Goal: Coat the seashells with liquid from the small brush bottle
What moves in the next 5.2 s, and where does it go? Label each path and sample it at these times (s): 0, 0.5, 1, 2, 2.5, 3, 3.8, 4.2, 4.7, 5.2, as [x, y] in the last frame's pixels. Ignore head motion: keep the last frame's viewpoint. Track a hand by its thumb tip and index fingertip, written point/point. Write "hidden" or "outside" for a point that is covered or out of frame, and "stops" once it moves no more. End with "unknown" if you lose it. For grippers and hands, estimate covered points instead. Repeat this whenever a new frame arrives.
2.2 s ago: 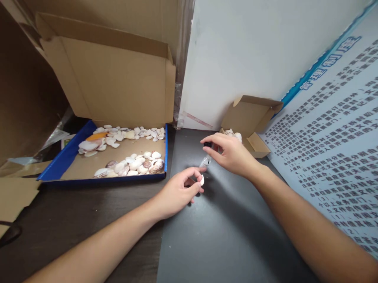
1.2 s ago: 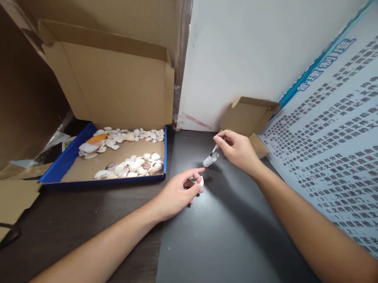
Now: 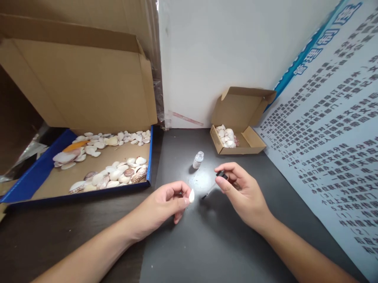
black bottle cap with brush: [219, 178] [218, 192] [215, 199] [215, 195] [217, 198] [213, 195] [218, 192] [219, 198] [217, 196] [216, 194]
left hand: [195, 200]/[189, 202] [194, 199]/[189, 204] [192, 197]/[187, 201] [186, 198]/[184, 199] [185, 199]/[183, 201] [186, 199]/[184, 200] [191, 195]/[186, 199] [189, 193]/[186, 197] stops
right hand: [215, 178]/[214, 174] [215, 196]/[216, 190] [212, 203]/[212, 197] [211, 200]/[212, 198] [211, 201]/[212, 197] [210, 200]/[212, 198] [213, 196]/[214, 195] [214, 200]/[216, 197] [210, 200]/[214, 196] [210, 198]/[215, 196]

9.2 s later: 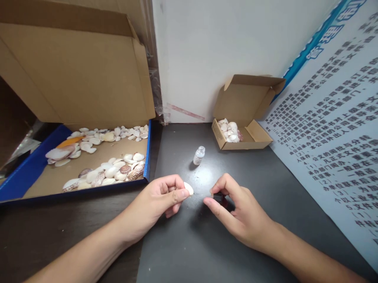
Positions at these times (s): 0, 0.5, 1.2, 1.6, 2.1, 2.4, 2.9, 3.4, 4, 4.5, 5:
small white seashell: [188, 189] [187, 188] [187, 189] [186, 188] [187, 189] [187, 189] [182, 193] [183, 193] [188, 201] [190, 202] [190, 204]
black bottle cap with brush: [216, 197] [219, 191] [220, 194] [218, 193] [222, 191] [221, 189] [223, 191] [227, 196] [223, 192] [227, 191] [223, 196]
left hand: [193, 188]/[182, 200] [191, 188]/[184, 195] [190, 191]/[184, 197] [189, 192]/[184, 196] [189, 191]/[184, 196] [189, 192]/[184, 196] [183, 195]/[179, 200] [187, 194]/[181, 201] [193, 201]/[185, 209] [195, 200]/[186, 210] [195, 204]/[188, 212]
right hand: [207, 201]/[214, 199] [211, 195]/[217, 195] [212, 196]/[215, 193] [211, 198]/[214, 196] [213, 194]/[217, 193] [213, 193]/[217, 193] [214, 192]/[217, 193] [225, 188]/[226, 200] [215, 195]/[218, 197] [219, 195]/[221, 196] [215, 197]/[220, 201]

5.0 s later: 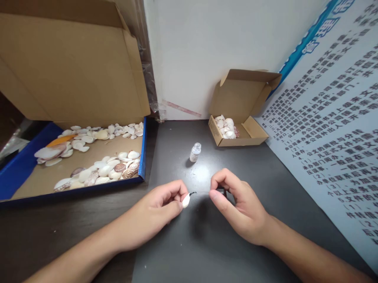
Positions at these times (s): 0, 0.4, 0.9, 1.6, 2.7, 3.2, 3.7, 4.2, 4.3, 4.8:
black bottle cap with brush: [219, 192] [222, 192] [221, 193] [216, 190] [216, 190] [215, 197] [215, 191] [218, 193] [215, 201] [217, 190]
right hand: [211, 193]/[215, 197] [213, 191]/[218, 204] [219, 197]/[216, 202] [213, 194]/[210, 195] [211, 198]/[209, 197] [211, 202]/[208, 203] [211, 198]/[210, 202] [211, 200]/[209, 203] [210, 205]/[208, 207] [212, 198]/[211, 201]

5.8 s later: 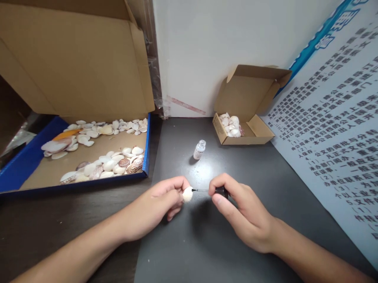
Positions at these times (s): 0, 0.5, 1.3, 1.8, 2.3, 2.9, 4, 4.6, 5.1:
black bottle cap with brush: [219, 191] [223, 199] [216, 193] [218, 192] [220, 193] [223, 202] [223, 200] [224, 196] [223, 201]
left hand: [186, 198]/[185, 203] [188, 195]/[185, 199] [189, 193]/[185, 197] [191, 193]/[185, 197] [191, 195]/[186, 199] [191, 197]/[186, 200] [196, 196]/[186, 203] [195, 195]/[187, 202] [191, 195]/[187, 200]
right hand: [214, 200]/[213, 202] [216, 204]/[214, 207] [211, 201]/[208, 203] [213, 199]/[209, 201] [215, 201]/[212, 204] [218, 206]/[214, 210] [217, 204]/[213, 209] [218, 201]/[214, 206] [218, 207]/[217, 214]

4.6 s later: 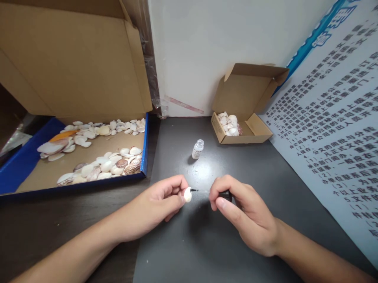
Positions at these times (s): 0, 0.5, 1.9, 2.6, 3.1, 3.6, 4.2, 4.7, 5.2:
small white seashell: [188, 194] [187, 191] [185, 186] stops
black bottle cap with brush: [222, 195] [221, 200] [220, 200] [221, 203] [217, 202] [216, 202] [220, 202] stops
left hand: [193, 195]/[185, 202] [189, 194]/[185, 199] [188, 187]/[184, 194] [187, 187]/[182, 194] [188, 185]/[181, 192] [187, 183]/[182, 190] [185, 186]/[180, 191] stops
right hand: [216, 200]/[212, 206] [216, 206]/[215, 213] [214, 206]/[214, 213] [215, 211]/[214, 217] [214, 209]/[212, 218] [212, 206]/[211, 217] [216, 206]/[216, 219] [218, 203]/[214, 215] [217, 203]/[214, 215]

